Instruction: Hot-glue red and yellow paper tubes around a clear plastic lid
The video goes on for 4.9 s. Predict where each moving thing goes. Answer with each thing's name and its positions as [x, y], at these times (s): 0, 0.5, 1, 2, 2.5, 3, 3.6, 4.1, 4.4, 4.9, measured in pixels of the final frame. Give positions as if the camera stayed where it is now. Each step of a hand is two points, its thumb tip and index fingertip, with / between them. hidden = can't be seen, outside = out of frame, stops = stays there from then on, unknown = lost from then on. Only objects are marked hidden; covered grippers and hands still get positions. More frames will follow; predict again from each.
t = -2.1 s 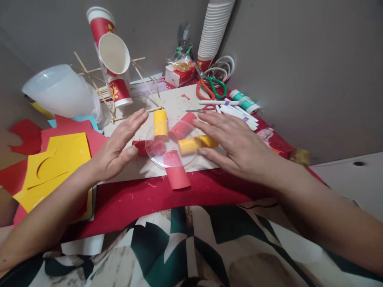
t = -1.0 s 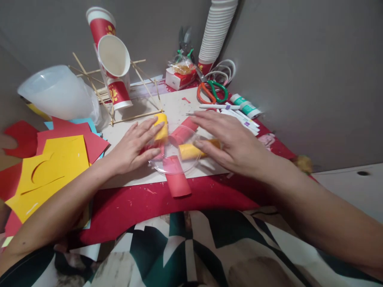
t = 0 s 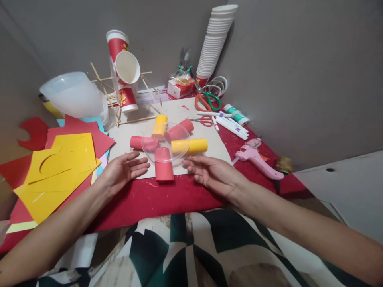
clear plastic lid with red and yellow paper tubes: [165, 144] [161, 134] [164, 116] [201, 148] [194, 153] [181, 126] [178, 117] [167, 112] [161, 116] [146, 103]
left hand: [137, 157]/[139, 154] [150, 153]/[152, 150] [153, 131]/[153, 129] unknown
right hand: [189, 160]/[187, 157] [175, 156]/[179, 156] [225, 132]/[218, 143] [214, 109]/[206, 114] [207, 125]/[200, 130] [211, 107]/[203, 113] [215, 101]/[206, 106] [159, 143]/[151, 98] [145, 142]/[139, 106] [197, 110]/[185, 61]

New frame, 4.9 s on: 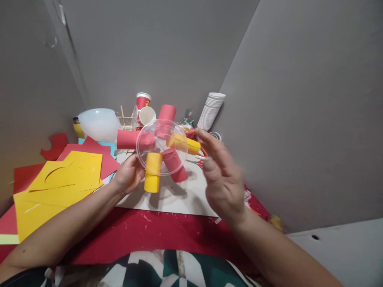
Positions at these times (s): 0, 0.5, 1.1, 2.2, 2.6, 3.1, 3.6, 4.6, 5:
clear plastic lid with red and yellow paper tubes: [162, 145] [165, 151] [169, 152] [172, 155] [170, 157] [170, 159] [168, 160] [166, 173] [165, 173]
left hand: [145, 152]/[153, 151] [153, 169]/[156, 150] [157, 176]/[171, 159] [152, 154]/[157, 144] [154, 155]/[154, 147] [157, 159]/[154, 150] [155, 160]/[156, 155] [142, 141]/[136, 136] [137, 136]/[139, 135]
right hand: [197, 162]/[193, 133] [194, 155]/[170, 156] [186, 158]/[175, 155] [192, 162]/[183, 155] [186, 157]/[179, 152] [183, 158]/[178, 150] [182, 159]/[178, 151] [179, 169]/[172, 161] [180, 171]/[170, 164]

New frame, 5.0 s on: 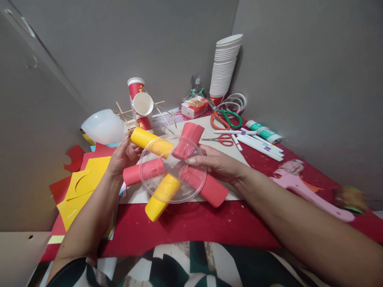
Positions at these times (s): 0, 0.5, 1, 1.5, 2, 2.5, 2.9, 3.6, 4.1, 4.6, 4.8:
clear plastic lid with red and yellow paper tubes: [172, 166] [178, 146] [175, 149] [169, 143] [172, 151] [173, 156] [174, 155] [169, 150] [171, 150] [170, 149] [171, 145]
left hand: [131, 134]/[136, 131] [152, 160]/[157, 153] [164, 158]/[168, 154] [160, 157]/[164, 149] [168, 165]/[170, 157] [171, 171]/[172, 164] [171, 170]/[173, 161] [165, 164]/[169, 154] [165, 163]/[168, 155] [163, 158]/[169, 156] [163, 153]/[172, 149]
right hand: [186, 161]/[176, 154] [192, 141]/[186, 137] [189, 140]/[185, 142] [204, 134]/[202, 123] [158, 157]/[155, 136] [159, 160]/[158, 139] [160, 161]/[159, 139] [159, 161]/[157, 141] [163, 162]/[160, 142] [161, 154]/[162, 127] [166, 149]/[168, 118]

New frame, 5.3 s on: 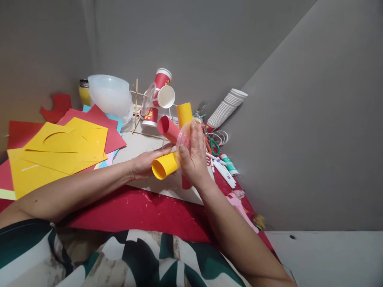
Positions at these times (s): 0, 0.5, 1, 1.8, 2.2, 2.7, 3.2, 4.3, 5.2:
clear plastic lid with red and yellow paper tubes: [182, 144] [183, 145] [176, 141] [177, 148] [173, 145] [172, 147] [174, 148] [174, 163] [174, 163]
small red-handled scissors: [207, 158] [207, 158] [207, 158] [207, 158] [207, 158] [208, 155] [209, 155] [241, 160] [210, 151]
left hand: [175, 146]/[185, 151] [168, 145]/[177, 147] [161, 150]/[168, 148] [165, 156]/[170, 153] [164, 153]/[170, 148] [165, 154]/[168, 150] [169, 154]/[168, 151] [146, 168]/[141, 172] [191, 162]/[187, 172]
right hand: [179, 146]/[193, 122] [197, 135]/[199, 118] [201, 146]/[196, 151] [192, 153]/[191, 156] [222, 141]/[223, 149] [208, 154]/[205, 151] [208, 159]/[202, 152] [240, 159]/[226, 154] [205, 155]/[196, 148]

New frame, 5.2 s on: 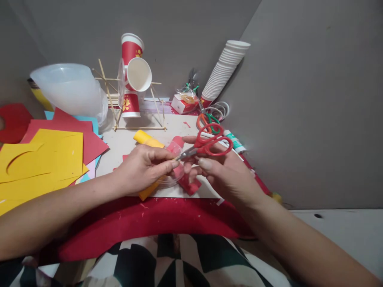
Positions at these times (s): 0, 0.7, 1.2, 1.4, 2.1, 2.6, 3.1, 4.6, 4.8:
small red-handled scissors: [200, 147] [199, 146] [192, 143] [193, 143] [183, 143] [181, 144] [180, 152] [175, 147] [180, 143]
left hand: [179, 164]/[177, 178] [185, 166]/[185, 171] [179, 163]/[175, 165] [177, 159]/[172, 163] [168, 189]/[168, 181] [190, 211]/[170, 178] [179, 197]/[172, 179] [177, 192]/[170, 182] [178, 193]/[172, 179]
right hand: [194, 156]/[183, 142] [180, 150]/[178, 150] [174, 146]/[177, 150] [174, 147]/[177, 151] [164, 148]/[169, 153] [164, 150]/[166, 154] [165, 155]/[164, 158] [162, 155]/[165, 160] [163, 151]/[166, 156]

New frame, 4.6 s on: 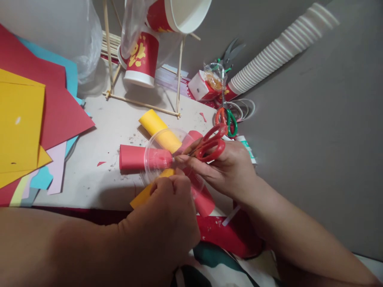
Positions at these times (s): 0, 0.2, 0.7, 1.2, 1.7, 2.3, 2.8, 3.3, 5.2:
small red-handled scissors: [199, 148] [213, 146] [216, 145] [303, 154] [339, 193] [238, 184] [224, 182] [212, 178] [270, 149]
left hand: [186, 210]/[176, 193] [187, 211]/[180, 189] [189, 215]/[181, 190] [204, 202]/[196, 208] [256, 194]/[237, 214] [230, 195]/[214, 223] [159, 128]/[142, 134] [168, 145]/[150, 150] [162, 141]/[148, 148]
right hand: [180, 157]/[182, 165] [185, 153]/[187, 161] [188, 153]/[187, 160] [234, 153]/[232, 151] [294, 201]/[254, 193] [235, 185]/[222, 181] [226, 200]/[251, 208] [213, 192]/[246, 200] [271, 175]/[253, 175]

